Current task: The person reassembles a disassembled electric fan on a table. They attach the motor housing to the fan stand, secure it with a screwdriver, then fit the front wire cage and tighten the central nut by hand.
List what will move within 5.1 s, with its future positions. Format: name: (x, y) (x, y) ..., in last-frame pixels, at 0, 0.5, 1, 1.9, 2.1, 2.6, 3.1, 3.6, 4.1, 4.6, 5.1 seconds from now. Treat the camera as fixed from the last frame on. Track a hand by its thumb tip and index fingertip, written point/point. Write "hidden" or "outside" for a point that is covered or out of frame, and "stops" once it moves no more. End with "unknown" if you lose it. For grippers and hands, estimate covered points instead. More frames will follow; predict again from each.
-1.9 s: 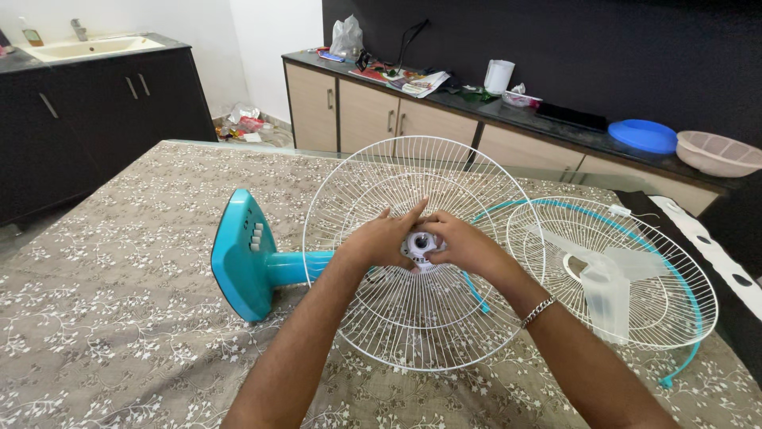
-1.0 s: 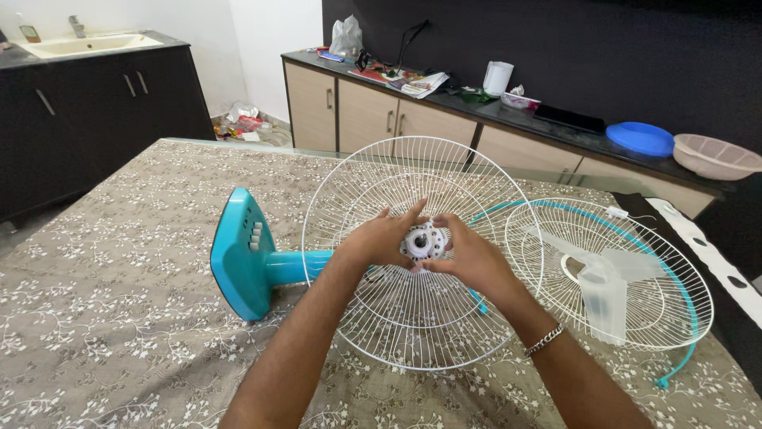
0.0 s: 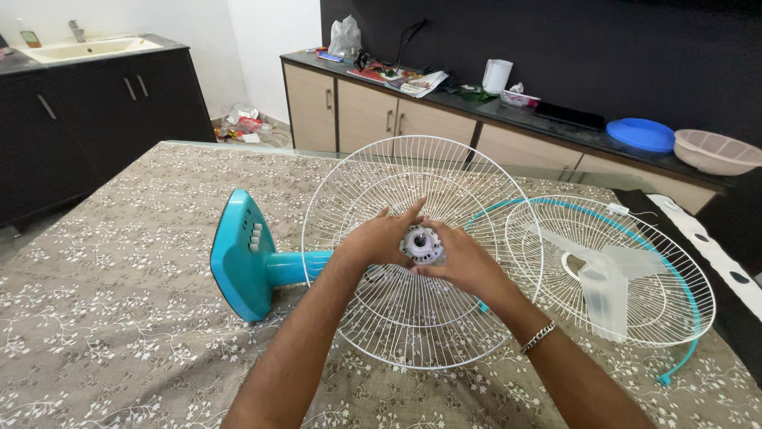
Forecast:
right hand: (410, 274)/(422, 223) (424, 252)/(444, 248) (421, 255)/(439, 239) (409, 257)/(424, 229) (408, 253)/(421, 223) (407, 257)/(428, 233) (421, 262)/(419, 233) (414, 257)/(417, 228) (421, 265)/(425, 229) (407, 256)/(424, 227) (415, 261)/(430, 232)

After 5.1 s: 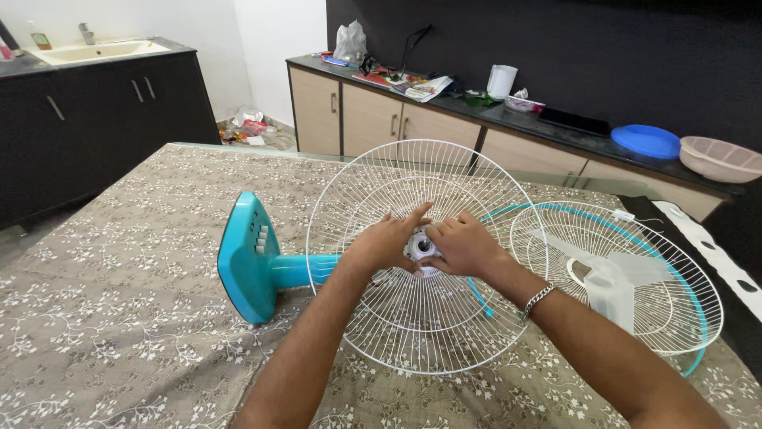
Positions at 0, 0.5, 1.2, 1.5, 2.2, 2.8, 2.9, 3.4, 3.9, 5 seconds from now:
right hand: (420, 266)/(435, 237) (424, 267)/(424, 231) (412, 262)/(437, 233) (427, 273)/(433, 237) (421, 268)/(420, 235) (434, 263)/(427, 227) (430, 265)/(427, 230) (420, 266)/(431, 234) (407, 255)/(439, 257) (425, 268)/(428, 232)

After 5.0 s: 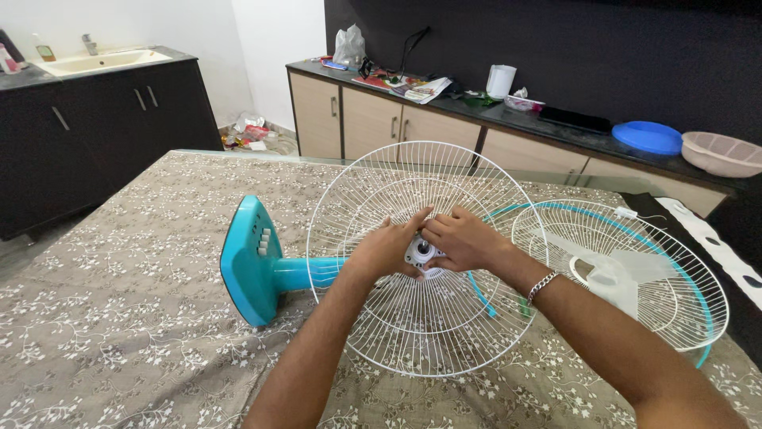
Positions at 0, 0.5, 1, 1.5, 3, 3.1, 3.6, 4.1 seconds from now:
left hand: (420, 284)/(430, 206) (418, 282)/(428, 207) (420, 286)/(427, 210) (419, 287)/(427, 209) (416, 285)/(429, 210) (414, 284)/(428, 211) (414, 279)/(428, 208) (422, 268)/(428, 218)
right hand: (427, 270)/(429, 233) (412, 261)/(435, 243) (431, 268)/(425, 234) (437, 262)/(430, 233) (437, 264)/(421, 240) (439, 266)/(422, 240) (442, 260)/(422, 237) (432, 268)/(419, 235)

